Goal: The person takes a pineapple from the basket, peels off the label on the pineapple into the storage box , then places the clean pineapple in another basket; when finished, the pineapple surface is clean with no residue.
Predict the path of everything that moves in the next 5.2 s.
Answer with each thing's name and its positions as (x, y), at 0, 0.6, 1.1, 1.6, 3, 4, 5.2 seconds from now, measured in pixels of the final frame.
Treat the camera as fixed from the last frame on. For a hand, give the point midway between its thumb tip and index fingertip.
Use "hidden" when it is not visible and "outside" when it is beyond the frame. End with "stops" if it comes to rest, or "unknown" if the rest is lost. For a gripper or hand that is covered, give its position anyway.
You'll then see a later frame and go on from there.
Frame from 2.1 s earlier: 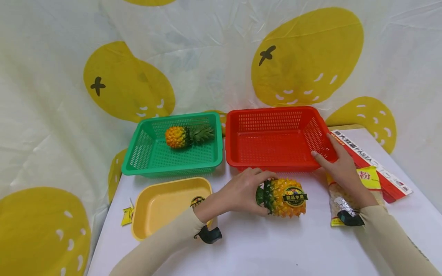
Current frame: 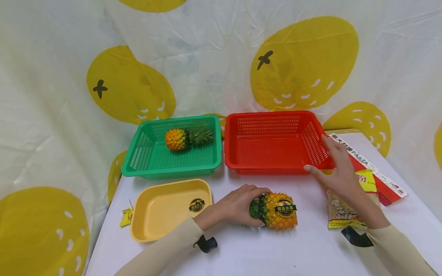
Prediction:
black and gold label sticker: (285, 208) (285, 208) (285, 208) (285, 208) (285, 208) (284, 208) (221, 192)
left hand: (272, 210) (272, 210) (271, 210) (271, 210) (283, 200) (280, 204) (218, 190)
right hand: (319, 152) (291, 189) (283, 203) (281, 206) stops

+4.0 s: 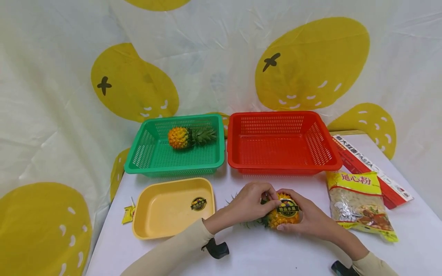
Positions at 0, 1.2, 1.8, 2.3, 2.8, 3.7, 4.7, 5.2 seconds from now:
black and gold label sticker: (288, 209) (224, 190) (199, 200) (198, 211) stops
left hand: (283, 205) (221, 189) (196, 198) (196, 207) (195, 208) (200, 198) (265, 202) (277, 205)

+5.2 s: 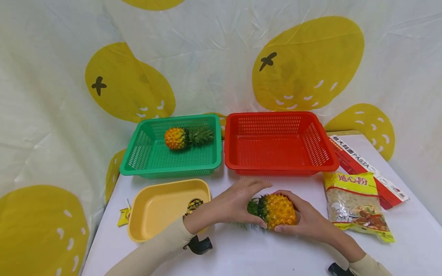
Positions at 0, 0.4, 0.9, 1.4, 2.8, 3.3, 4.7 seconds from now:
left hand: (275, 206) (277, 208) (278, 215) stops
right hand: (281, 210) (280, 210) (280, 211) (280, 207) (322, 159) (330, 150) (327, 153)

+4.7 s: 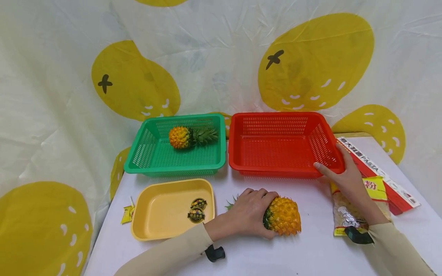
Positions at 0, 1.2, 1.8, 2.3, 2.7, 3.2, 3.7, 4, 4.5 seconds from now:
yellow pineapple with green crown: (278, 215) (270, 190) (251, 174) (238, 161) (225, 152) (205, 140) (199, 139) (199, 143) (203, 143)
left hand: (282, 217) (274, 192) (256, 175) (242, 162) (230, 153) (210, 140) (202, 140) (203, 144) (206, 145)

